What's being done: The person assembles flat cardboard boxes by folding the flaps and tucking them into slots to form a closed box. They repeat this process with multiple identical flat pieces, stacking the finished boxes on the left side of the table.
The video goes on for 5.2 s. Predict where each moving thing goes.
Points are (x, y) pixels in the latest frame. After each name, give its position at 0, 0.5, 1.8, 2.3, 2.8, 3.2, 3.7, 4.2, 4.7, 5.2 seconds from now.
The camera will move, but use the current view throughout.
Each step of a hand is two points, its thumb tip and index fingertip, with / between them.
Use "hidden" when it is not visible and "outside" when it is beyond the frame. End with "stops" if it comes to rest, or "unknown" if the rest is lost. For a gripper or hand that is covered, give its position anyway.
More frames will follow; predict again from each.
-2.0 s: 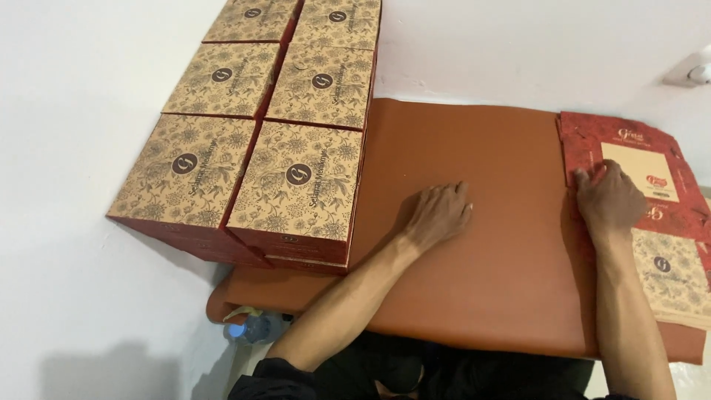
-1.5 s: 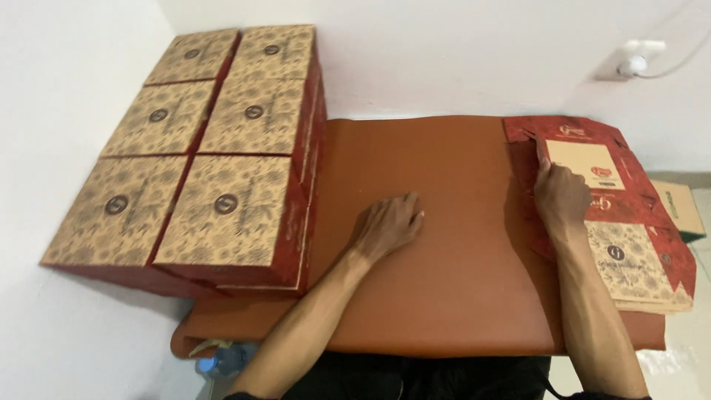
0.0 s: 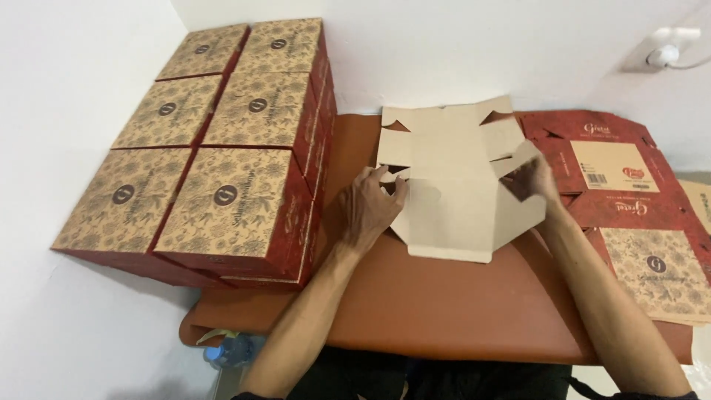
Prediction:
red and tan cardboard box blank: (453, 178) (452, 189) (432, 191) (436, 184) (443, 175) (429, 175) (430, 170) (440, 174) (432, 173) (431, 173)
left hand: (400, 181)/(390, 173) (394, 198)/(389, 185) (384, 178)/(362, 158) (379, 169)/(374, 161) (378, 162)/(376, 155) (393, 170)/(360, 140) (431, 212)/(410, 176) (429, 219)/(412, 180) (443, 219)/(442, 211) (438, 220)/(440, 211)
right hand: (527, 161)/(514, 165) (505, 182)/(505, 151) (473, 185)/(487, 171) (485, 182)/(486, 170) (490, 178)/(505, 150) (484, 192)/(477, 175) (482, 196)/(471, 181) (478, 199)/(467, 184) (465, 198)/(459, 195) (472, 245)/(459, 227)

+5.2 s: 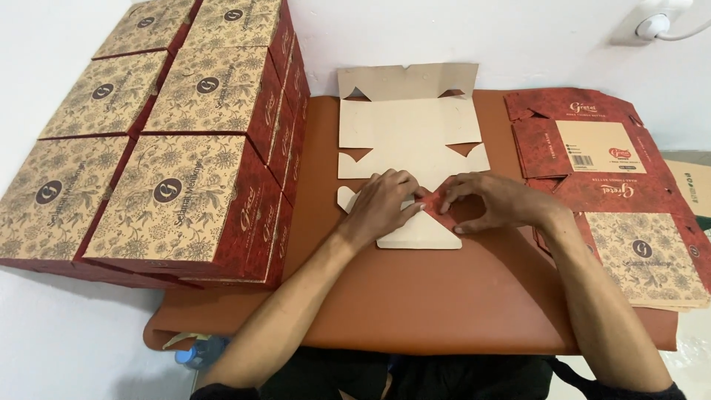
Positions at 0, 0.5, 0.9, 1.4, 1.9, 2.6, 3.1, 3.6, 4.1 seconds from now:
left hand: (419, 207)/(421, 198) (367, 163)/(349, 170) (387, 182)/(387, 177) (374, 189)/(368, 192) (370, 225)/(368, 226) (374, 206)/(384, 199) (390, 241)/(385, 226) (391, 233)/(384, 216) (380, 236)/(381, 215)
right hand: (454, 234)/(441, 214) (430, 232)/(431, 209) (420, 225)/(413, 196) (417, 226)/(413, 205) (417, 227)/(413, 205) (463, 191)/(447, 175) (421, 244)/(427, 211) (408, 237)/(422, 208) (432, 245)/(430, 201)

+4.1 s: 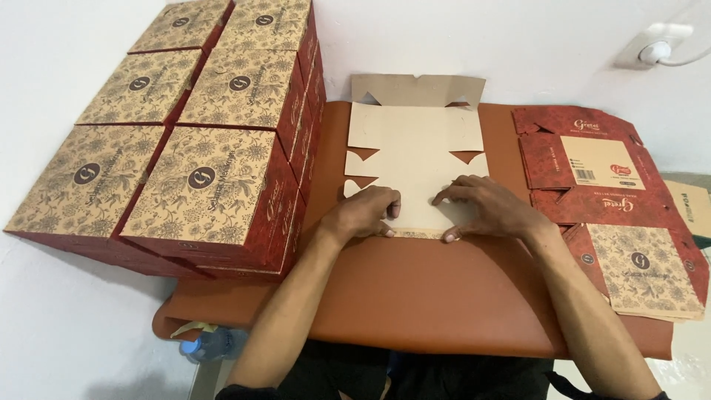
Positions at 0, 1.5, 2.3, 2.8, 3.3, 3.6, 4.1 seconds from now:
red and tan cardboard box blank: (416, 158) (421, 168) (421, 169) (422, 168) (421, 170) (422, 167) (431, 172)
left hand: (389, 237)/(391, 217) (419, 216)/(424, 196) (384, 164)/(364, 141) (377, 189)/(393, 169) (402, 198)/(400, 165) (396, 193)/(387, 148) (427, 229)/(420, 204)
right hand: (440, 247)/(438, 206) (454, 185)/(447, 176) (441, 191)/(444, 181) (444, 190)/(423, 187) (442, 191)/(422, 187) (431, 198)/(427, 160) (464, 174)/(464, 160)

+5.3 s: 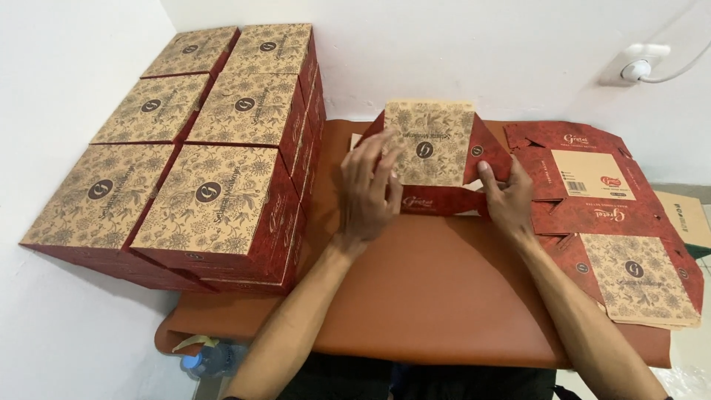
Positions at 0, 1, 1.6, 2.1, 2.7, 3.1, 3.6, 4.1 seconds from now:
red and tan cardboard box blank: (429, 158) (420, 186) (424, 185) (420, 187) (419, 190) (422, 192) (418, 192) (422, 180)
left hand: (390, 169)/(401, 148) (414, 217)/(411, 194) (402, 203)/(375, 168) (391, 199)/(372, 168) (401, 202)/(374, 161) (407, 205)/(379, 152) (398, 173)/(377, 151) (409, 179)/(396, 167)
right hand: (483, 164)/(485, 166) (424, 207)/(427, 178) (440, 194)/(445, 168) (437, 201)/(447, 167) (437, 205)/(449, 165) (438, 215)/(452, 159) (438, 220)/(469, 143) (459, 190)/(467, 187)

